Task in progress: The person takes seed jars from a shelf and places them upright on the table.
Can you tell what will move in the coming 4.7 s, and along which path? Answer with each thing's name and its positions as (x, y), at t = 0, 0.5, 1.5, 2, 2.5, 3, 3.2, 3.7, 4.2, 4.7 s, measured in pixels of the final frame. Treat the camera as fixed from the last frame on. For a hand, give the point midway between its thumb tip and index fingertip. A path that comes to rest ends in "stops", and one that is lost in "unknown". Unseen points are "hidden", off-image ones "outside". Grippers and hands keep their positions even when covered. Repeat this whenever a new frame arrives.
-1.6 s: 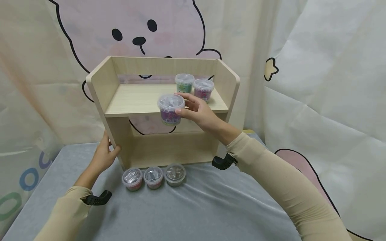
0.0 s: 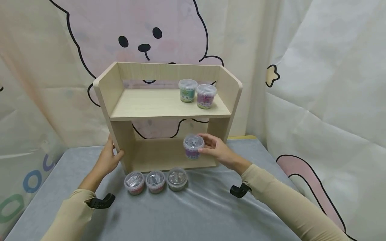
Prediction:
clear seed jar with purple label: (193, 147) (195, 152) (197, 163) (197, 173) (197, 175) stops
right hand: (200, 143) (200, 149) (203, 162) (203, 170) (203, 173) (204, 176) (204, 171) (207, 162) (210, 149) (215, 128)

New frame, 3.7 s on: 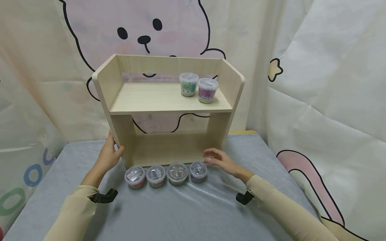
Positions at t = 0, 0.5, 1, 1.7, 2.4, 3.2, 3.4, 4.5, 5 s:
clear seed jar with purple label: (207, 90) (207, 90) (207, 90) (207, 90) (207, 90) (207, 91) (206, 92) (213, 101) (215, 110)
right hand: (208, 157) (211, 145) (217, 123) (223, 92) (217, 80) (212, 84) (211, 85) (218, 93) (221, 103)

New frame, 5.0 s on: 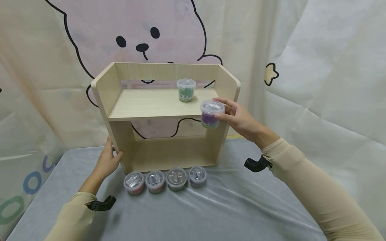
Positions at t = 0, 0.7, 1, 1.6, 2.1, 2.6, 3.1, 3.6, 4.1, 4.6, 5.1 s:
clear seed jar with purple label: (212, 114) (216, 130) (217, 136) (217, 148) (217, 158) (217, 168) (215, 173) stops
right hand: (218, 107) (221, 126) (222, 132) (221, 146) (221, 157) (221, 167) (220, 171) (219, 173) (222, 167) (225, 156) (222, 144)

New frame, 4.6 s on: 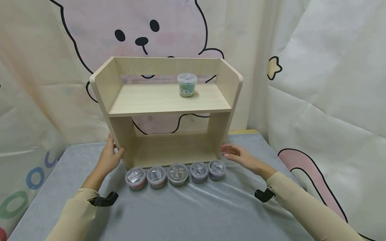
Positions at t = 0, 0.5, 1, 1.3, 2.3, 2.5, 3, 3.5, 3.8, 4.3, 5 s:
clear seed jar with green label: (187, 85) (187, 85) (187, 85) (187, 85) (187, 85) (187, 85) (186, 85) (186, 87) (187, 87) (187, 91) (191, 94)
right hand: (227, 152) (224, 140) (220, 127) (218, 115) (198, 78) (197, 76) (191, 76) (190, 78) (191, 78) (192, 82) (197, 86)

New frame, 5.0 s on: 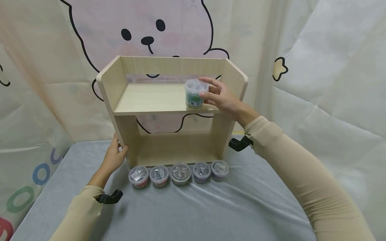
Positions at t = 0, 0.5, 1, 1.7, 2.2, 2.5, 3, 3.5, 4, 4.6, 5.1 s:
clear seed jar with green label: (195, 94) (201, 106) (210, 118) (221, 138) (228, 145) (230, 148) (236, 155) (239, 158) (236, 167) stops
right hand: (202, 86) (208, 98) (218, 111) (229, 133) (234, 140) (237, 145) (243, 151) (246, 156) (244, 163) (244, 167) (244, 163)

